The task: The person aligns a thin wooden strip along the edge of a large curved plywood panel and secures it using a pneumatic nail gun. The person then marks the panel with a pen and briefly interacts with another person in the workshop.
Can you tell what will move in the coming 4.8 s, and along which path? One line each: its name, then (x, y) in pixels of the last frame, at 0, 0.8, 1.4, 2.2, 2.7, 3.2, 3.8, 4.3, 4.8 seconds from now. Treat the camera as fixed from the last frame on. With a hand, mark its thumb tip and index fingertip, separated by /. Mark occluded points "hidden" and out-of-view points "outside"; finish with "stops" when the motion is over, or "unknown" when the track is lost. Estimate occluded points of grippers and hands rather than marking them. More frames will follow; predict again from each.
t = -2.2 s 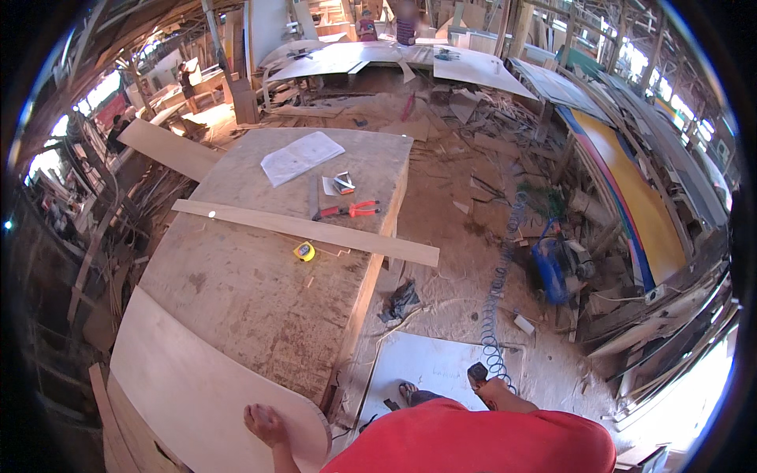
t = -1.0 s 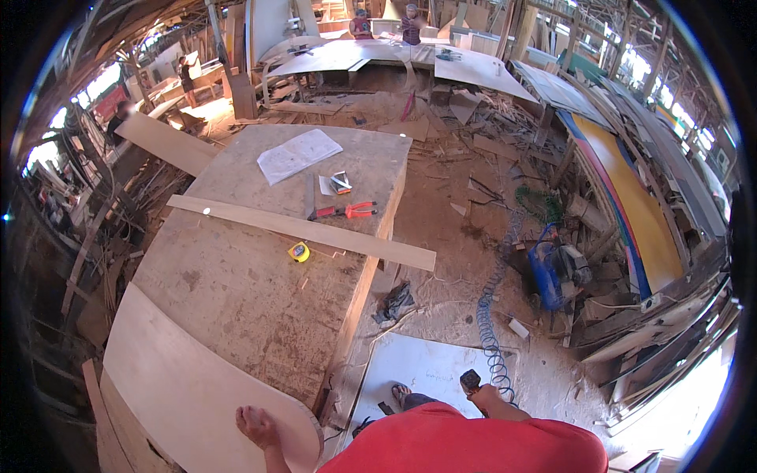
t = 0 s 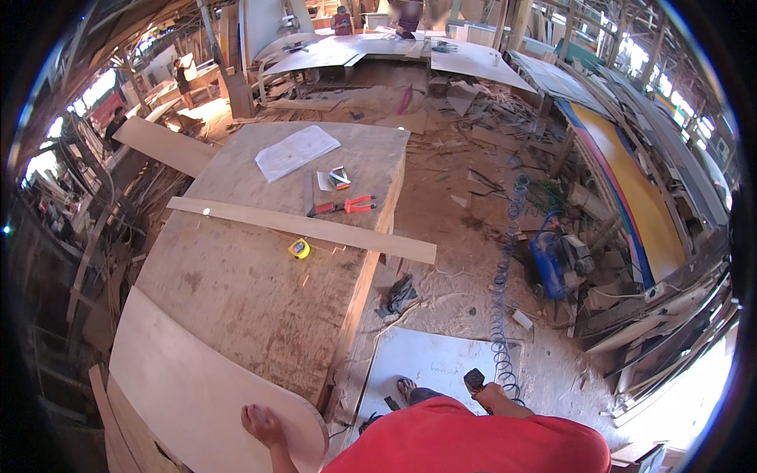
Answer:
orange pneumatic nail gun with blue hose: (475, 383) (475, 379) (474, 374) (477, 375) (464, 347) (343, 358) (283, 378) stops
left hand: (265, 412)/(252, 407) (265, 412)/(252, 407) (264, 411)/(253, 407) (265, 413)/(253, 408) (294, 431)/(279, 426) (331, 428)/(312, 429) (325, 426)/(310, 423) stops
right hand: (472, 397)/(483, 395) (472, 394)/(484, 392) (470, 389)/(483, 386) (471, 386)/(485, 386) (462, 362)/(465, 358) (343, 370)/(347, 361) (289, 391)/(286, 384) stops

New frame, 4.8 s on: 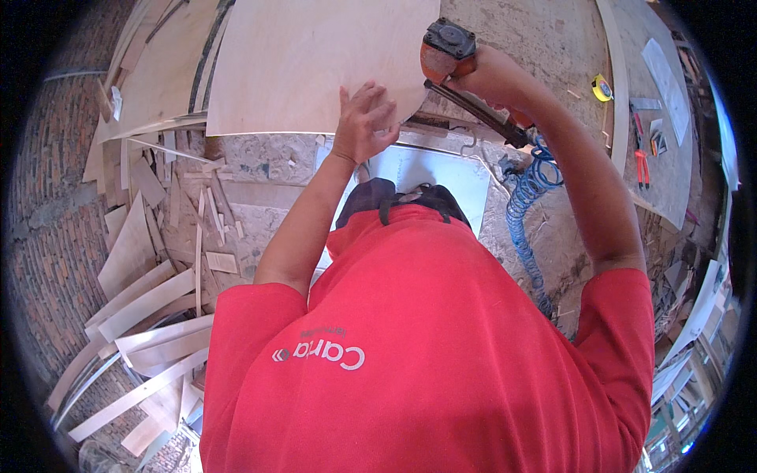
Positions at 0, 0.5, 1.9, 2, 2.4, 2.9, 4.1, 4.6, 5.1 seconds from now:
orange pneumatic nail gun with blue hose: (459, 73) (463, 73) (460, 79) (459, 79) (456, 81) (457, 84) (454, 88) (449, 97) (451, 106)
left hand: (393, 126)/(394, 107) (395, 126)/(395, 107) (396, 126)/(396, 106) (397, 125)/(397, 106) (398, 125)/(397, 106) (398, 125)/(397, 107) (399, 126)/(397, 107) (371, 139)/(372, 118) (364, 136)/(364, 122)
right hand: (449, 84)/(451, 72) (451, 86)/(452, 72) (453, 97)/(450, 85) (452, 96)/(449, 83) (448, 101)/(445, 86) (447, 101)/(444, 81) (442, 103)/(438, 83) (435, 114)/(439, 96) (438, 121)/(441, 103)

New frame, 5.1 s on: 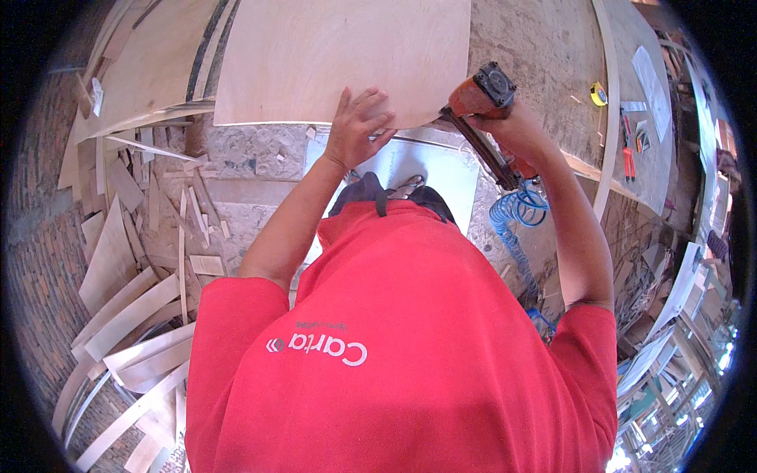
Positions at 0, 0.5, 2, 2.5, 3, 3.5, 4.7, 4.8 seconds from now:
orange pneumatic nail gun with blue hose: (483, 108) (488, 110) (473, 103) (471, 105) (467, 107) (465, 108) (458, 116) (458, 116)
left hand: (390, 131)/(392, 117) (404, 131)/(401, 112) (416, 128)/(406, 111) (404, 130)/(397, 114) (396, 129)/(388, 113) stops
right hand: (472, 121)/(471, 104) (473, 122)/(476, 110) (465, 120)/(464, 105) (462, 123)/(459, 108) (458, 123)/(456, 105) (456, 126)/(453, 105) (450, 136)/(446, 114) (450, 136)/(446, 113)

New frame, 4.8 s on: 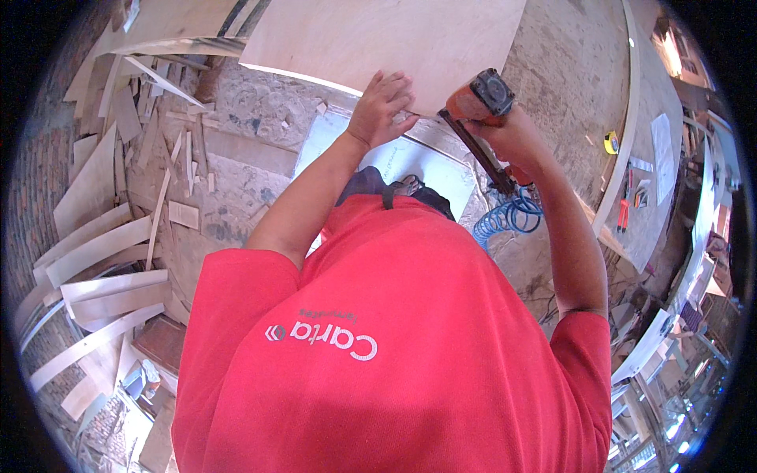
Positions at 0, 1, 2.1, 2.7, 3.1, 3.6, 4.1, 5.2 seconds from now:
orange pneumatic nail gun with blue hose: (480, 112) (474, 108) (497, 55) (557, 97) (572, 107) (543, 98) (556, 108) (567, 99)
left hand: (413, 116)/(412, 100) (407, 110)/(413, 95) (438, 26)/(464, 60) (524, 72)/(527, 95) (555, 81)/(551, 98) (534, 81)/(532, 90) (545, 102)/(540, 99) (553, 127)/(549, 95)
right hand: (468, 128)/(469, 108) (462, 122)/(463, 101) (472, 174)/(505, 158) (543, 156)/(547, 166) (550, 166)/(551, 164) (637, 199)/(635, 198) (626, 208)/(626, 212) (557, 113)/(554, 104)

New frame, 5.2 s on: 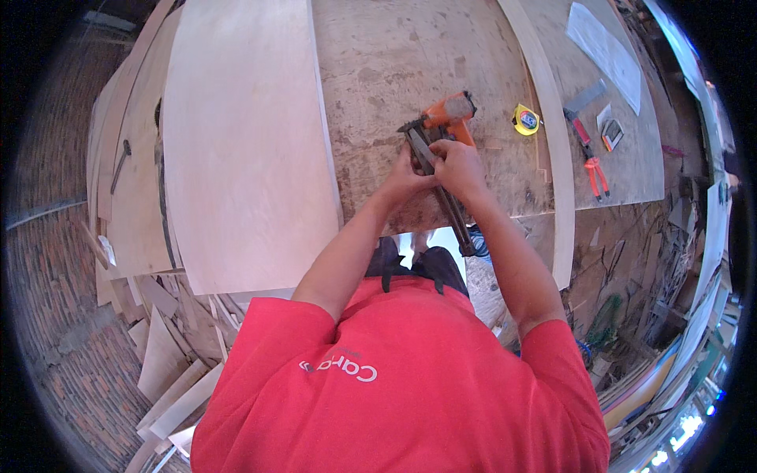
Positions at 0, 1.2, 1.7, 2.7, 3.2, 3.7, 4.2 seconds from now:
silver strip of nails: (422, 148) (435, 160) (512, 234) (509, 231) (496, 223) (416, 169) (432, 153)
left hand: (443, 178)/(425, 138) (416, 143)/(425, 143) (413, 142)/(423, 143) (405, 137)/(416, 139) (407, 138)/(423, 141) (399, 140)/(420, 142) (399, 141)/(416, 143)
right hand: (437, 158)/(432, 148) (454, 171)/(456, 171) (515, 250)/(512, 248) (518, 244)/(514, 241) (505, 235)/(504, 228) (435, 180)/(437, 174) (447, 168)/(448, 164)

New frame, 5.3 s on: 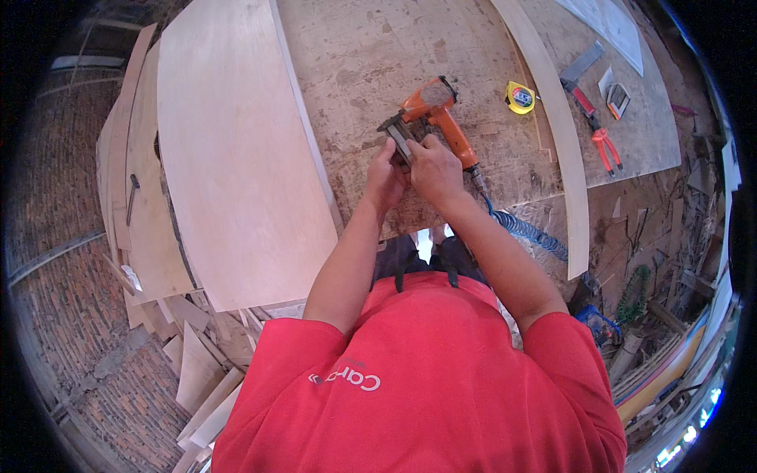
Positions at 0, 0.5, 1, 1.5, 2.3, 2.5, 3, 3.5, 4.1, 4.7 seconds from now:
orange pneumatic nail gun with blue hose: (431, 123) (428, 122) (434, 132) (431, 135) (439, 131) (437, 133) (440, 137) (444, 129) (470, 216) (376, 311)
left hand: (389, 140)/(408, 140) (387, 141)/(409, 137) (415, 151)/(410, 142) (412, 148)/(410, 141) (410, 133)/(418, 135) (415, 137)/(422, 141) (401, 136)/(426, 145) (404, 131)/(436, 141) (378, 264)/(358, 236) (316, 282)/(310, 274)
right hand: (415, 158)/(410, 143) (422, 165)/(409, 149) (482, 238)/(479, 223) (476, 265)/(474, 254) (467, 236)/(433, 191) (463, 229)/(436, 186) (474, 215)/(471, 170) (475, 209)/(482, 169) (466, 224)/(463, 214) (365, 311)/(379, 311)

